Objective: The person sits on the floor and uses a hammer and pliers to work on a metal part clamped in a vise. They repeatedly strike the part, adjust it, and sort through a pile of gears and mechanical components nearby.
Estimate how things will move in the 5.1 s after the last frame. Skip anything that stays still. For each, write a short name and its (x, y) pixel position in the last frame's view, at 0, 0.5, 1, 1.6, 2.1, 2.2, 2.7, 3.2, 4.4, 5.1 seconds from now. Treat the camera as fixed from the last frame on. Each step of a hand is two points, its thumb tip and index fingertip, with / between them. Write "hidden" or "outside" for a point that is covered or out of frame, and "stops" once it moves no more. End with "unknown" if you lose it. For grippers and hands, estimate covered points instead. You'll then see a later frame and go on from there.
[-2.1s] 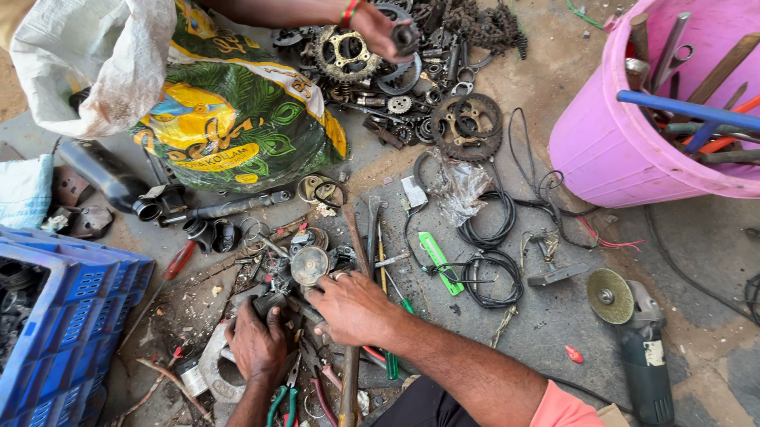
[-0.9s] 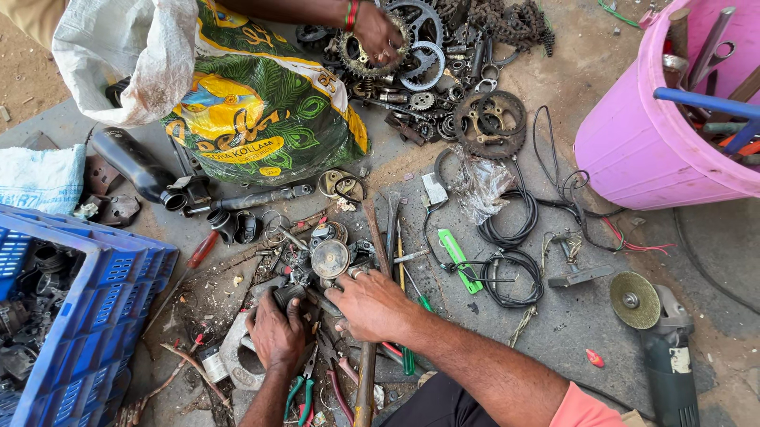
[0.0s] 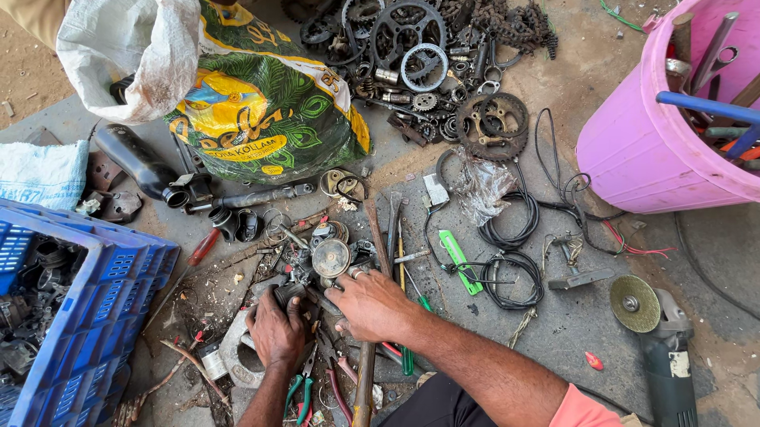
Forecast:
rusty steel chisel: (379, 240) (379, 240) (379, 240) (379, 240) (379, 240) (379, 240) (371, 257) (442, 179) (462, 30) (447, 98)
right hand: (340, 331)/(334, 296) (339, 332)/(333, 297) (339, 332)/(334, 297) (381, 266)/(380, 242) (394, 275)/(411, 264) (389, 296)/(411, 283) (392, 278)/(397, 274) (440, 205)/(442, 203) (471, 53)/(478, 51) (457, 124)/(460, 119)

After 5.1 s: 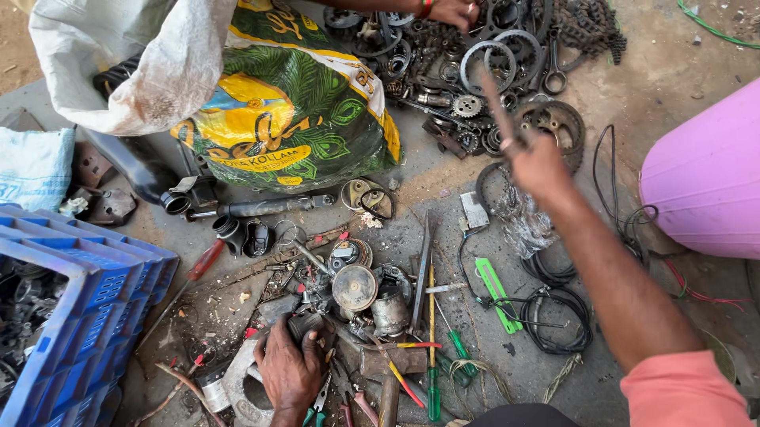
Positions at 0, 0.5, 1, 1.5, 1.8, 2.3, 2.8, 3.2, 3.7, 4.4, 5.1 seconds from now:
rusty steel chisel: (500, 115) (404, 139) (393, 148) (418, 97) (427, 76) (435, 77) (435, 77) (435, 77) (435, 77) (437, 112) (406, 335)
round metal disc part: hidden hidden hidden hidden hidden hidden hidden (397, 83) (405, 206) (345, 396) (345, 396)
right hand: (503, 140)/(504, 132) (405, 155)/(401, 127) (398, 156)/(395, 129) (421, 131)/(432, 106) (431, 103)/(435, 79) (375, 74)/(375, 65) (373, 79)/(371, 70) (404, 84)/(414, 71) (407, 209)/(405, 197) (434, 140)/(448, 138) (396, 371)/(397, 367)

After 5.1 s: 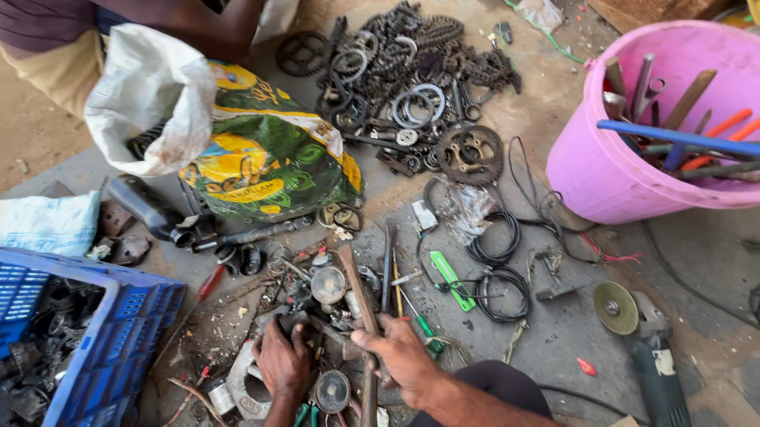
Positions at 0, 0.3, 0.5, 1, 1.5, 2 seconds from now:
rusty steel chisel: (361, 302) (379, 311) (371, 306) (367, 314) (364, 317) (379, 296)
right hand: (356, 335)/(359, 336) (367, 330)/(369, 332) (362, 333)/(365, 336) (357, 339)/(364, 344) (356, 340)/(362, 347) (385, 311)/(383, 316)

